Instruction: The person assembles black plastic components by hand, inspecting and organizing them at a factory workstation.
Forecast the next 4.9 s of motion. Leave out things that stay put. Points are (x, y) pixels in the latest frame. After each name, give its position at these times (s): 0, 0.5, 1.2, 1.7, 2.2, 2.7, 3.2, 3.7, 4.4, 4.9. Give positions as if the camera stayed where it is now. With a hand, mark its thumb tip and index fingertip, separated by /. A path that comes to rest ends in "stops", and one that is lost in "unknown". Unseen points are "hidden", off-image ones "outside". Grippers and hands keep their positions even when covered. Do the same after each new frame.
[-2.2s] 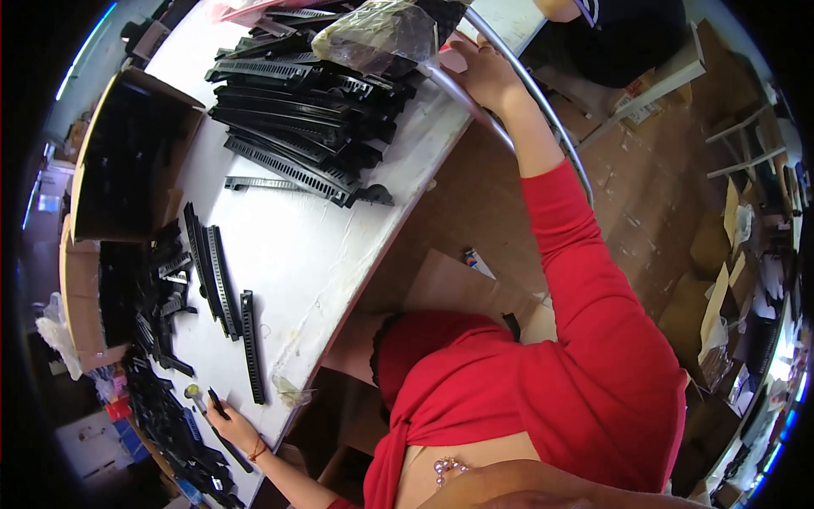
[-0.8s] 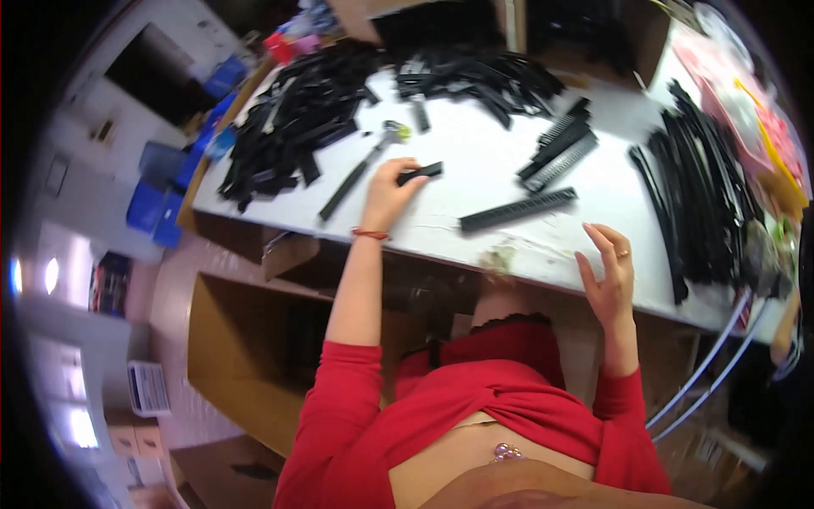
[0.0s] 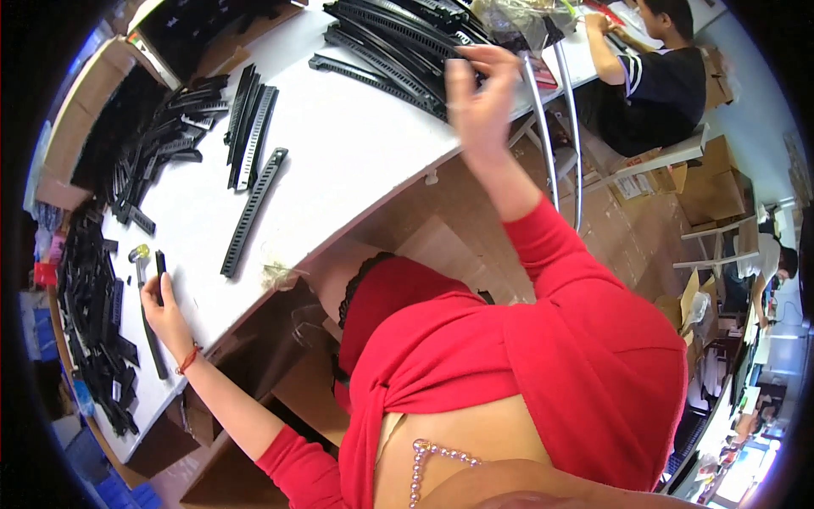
short black plastic insert: (160, 275) (160, 277) (160, 281) (190, 314) (246, 370) (268, 365) (237, 372) (237, 365) (232, 363) (244, 361)
long black slotted rail: (253, 211) (253, 211) (253, 211) (253, 211) (256, 224) (250, 258) (242, 281) stops
right hand: (452, 68)/(471, 57) (532, 64)/(531, 56) (558, 92)/(560, 75) (292, 218)/(263, 218) (247, 264)/(229, 255) (245, 304)/(229, 303) (237, 325)/(223, 318) (236, 324)/(224, 318) (235, 326)/(223, 312) (239, 321)/(227, 306)

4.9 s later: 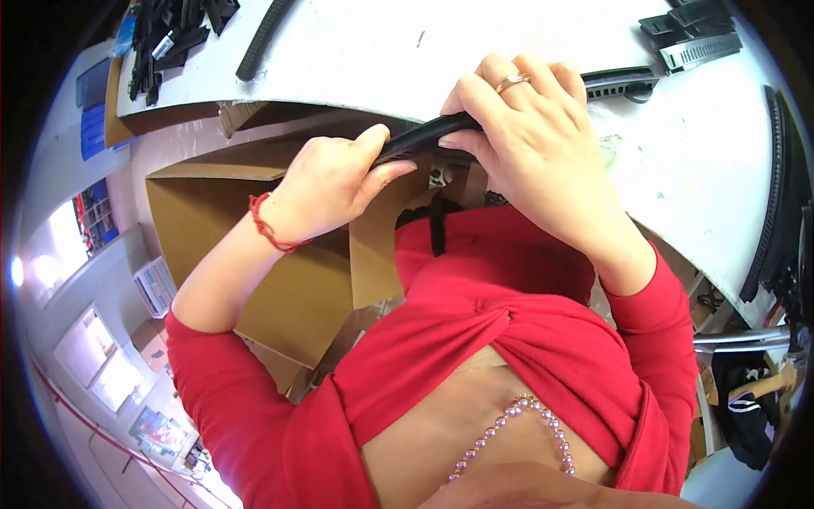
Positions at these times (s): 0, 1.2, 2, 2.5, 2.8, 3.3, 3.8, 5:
long black slotted rail: (701, 51) (701, 51) (697, 69) hidden (689, 61) (643, 101) (645, 113) (547, 81)
short black plastic insert: outside outside outside outside outside outside outside (381, 163)
left hand: (397, 167)/(374, 152) (338, 197)/(314, 170) outside unknown

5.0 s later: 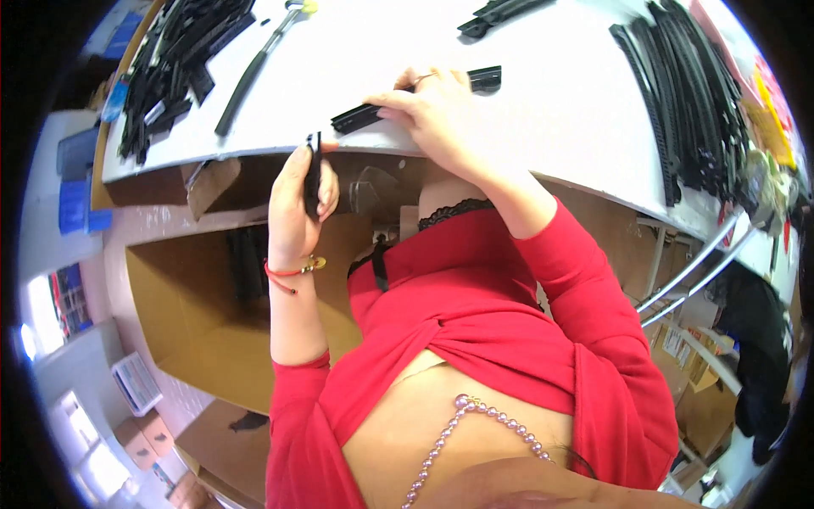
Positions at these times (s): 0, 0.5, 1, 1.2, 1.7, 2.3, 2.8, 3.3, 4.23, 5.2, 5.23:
long black slotted rail: (417, 98) (424, 91) (424, 96) (424, 97) (421, 102) (416, 112) (419, 115) (413, 110) hidden hidden hidden
short black plastic insert: (313, 174) (296, 161) (295, 167) (295, 176) (304, 167) (314, 175) (328, 168) (325, 167) hidden hidden hidden
long black slotted rail: hidden hidden hidden hidden hidden hidden hidden hidden outside (527, 45) (524, 48)
left hand: (301, 150)/(335, 145) (281, 143)/(311, 129) (279, 150)/(311, 130) (277, 154)/(312, 135) (308, 165)/(317, 152) (329, 175)/(316, 171) (334, 181)/(315, 167) (340, 177)/(325, 165) (261, 221)/(250, 206) (370, 193)/(365, 169) (377, 177)/(373, 152)
right hand: (393, 111)/(377, 99) (393, 106)/(371, 94) (393, 110)/(372, 99) (392, 112)/(371, 103) (390, 118)/(369, 107) (387, 128)/(368, 116) (397, 126)/(373, 120) (390, 127)/(372, 118) (727, 51)/(724, 53) (488, 53)/(456, 34) (484, 62)/(452, 43)

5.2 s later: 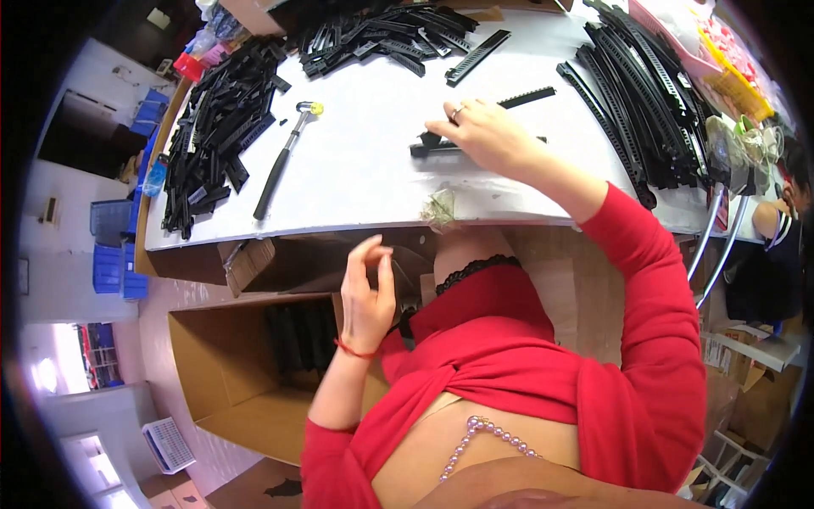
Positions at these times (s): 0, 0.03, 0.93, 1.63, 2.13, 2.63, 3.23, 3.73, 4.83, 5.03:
long black slotted rail: (488, 112) (486, 116) (491, 127) (410, 185) (413, 192) (376, 167) (415, 177) (399, 178) stops
short black plastic insert: hidden hidden (378, 63) (307, 213) (319, 245) (318, 244) (325, 215) (301, 243) (312, 238) (310, 243)
left hand: (382, 260)/(375, 241) (386, 246)/(379, 226) (378, 74)/(374, 64) (299, 211)/(304, 198) (317, 243)/(320, 230) (324, 230)/(337, 214) (357, 213)/(355, 210) (288, 237)/(315, 222) (300, 237)/(310, 214) (309, 239)/(306, 218)
right hand: (458, 128)/(430, 118) (457, 137)/(429, 126) (456, 142)/(416, 128) (379, 198)/(357, 188) (385, 206)/(372, 188) (376, 173)/(358, 137) (386, 210)/(364, 196) (383, 187)/(352, 181) (378, 195)/(350, 192) (377, 195)/(350, 191)

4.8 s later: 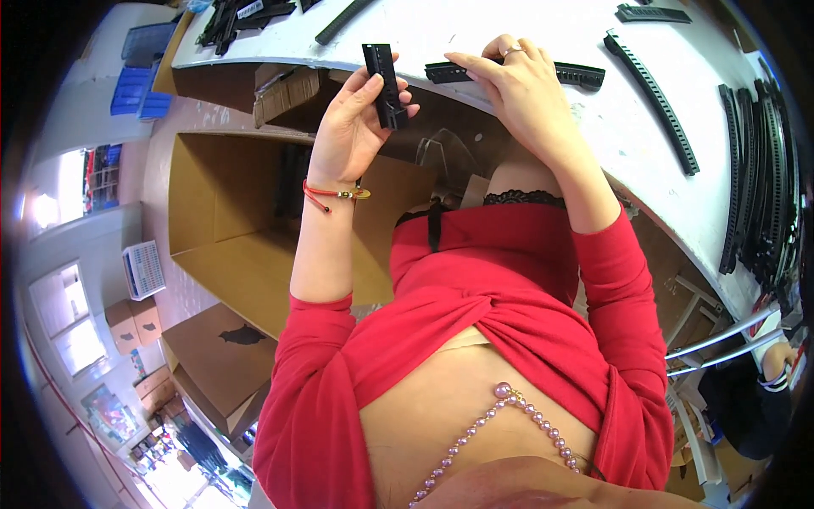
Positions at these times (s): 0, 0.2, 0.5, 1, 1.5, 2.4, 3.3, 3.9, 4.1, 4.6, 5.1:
long black slotted rail: (516, 71) (516, 71) (514, 74) (511, 75) (509, 73) (508, 78) (495, 44) hidden hidden hidden hidden
short black plastic insert: (383, 85) (378, 90) (374, 96) (384, 99) (393, 100) (404, 105) hidden hidden hidden hidden hidden
left hand: (369, 79)/(392, 58) (380, 84)/(385, 60) (385, 95)/(382, 64) (381, 93)/(396, 86) (409, 103)/(399, 95) (408, 120)/(393, 101) (72, 350)/(65, 358) (142, 446)/(94, 438) (144, 483)/(100, 479) unknown
right hand: (486, 73)/(456, 54) (485, 73)/(455, 53) (481, 78)/(456, 63) (479, 83)/(450, 67) (472, 79)/(464, 66) (472, 90)/(464, 75) (489, 43)/(477, 32) unknown

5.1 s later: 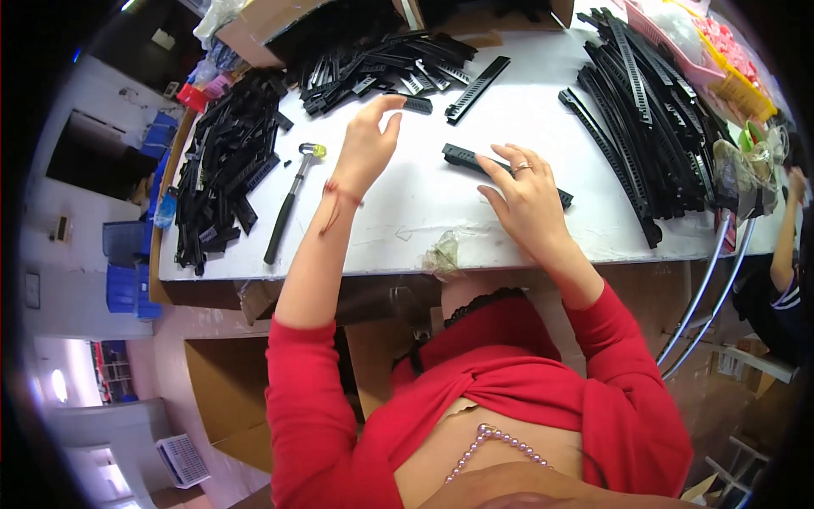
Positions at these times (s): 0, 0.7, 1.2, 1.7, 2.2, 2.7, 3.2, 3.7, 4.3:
long black slotted rail: (507, 174) (497, 183) (362, 219) (379, 246) (412, 233) (409, 234) (407, 238) stops
short black plastic insert: (411, 103) (334, 231) (314, 323) (341, 278) (313, 286) (321, 300) (339, 298) (347, 289) (347, 288)
left hand: (395, 113)/(398, 98) (337, 236)/(334, 219) (331, 311)/(338, 288) (362, 273)/(360, 262) (329, 286)/(321, 274) (320, 298)/(326, 284) (348, 301)/(344, 294) (353, 301)/(343, 281) (353, 301)/(343, 292)
right hand: (486, 188)/(484, 163) (476, 181)/(473, 170) (386, 160)/(355, 153) (416, 239)/(396, 215) (402, 242)/(382, 237) (394, 246)/(374, 239) (390, 261)/(378, 250) stops

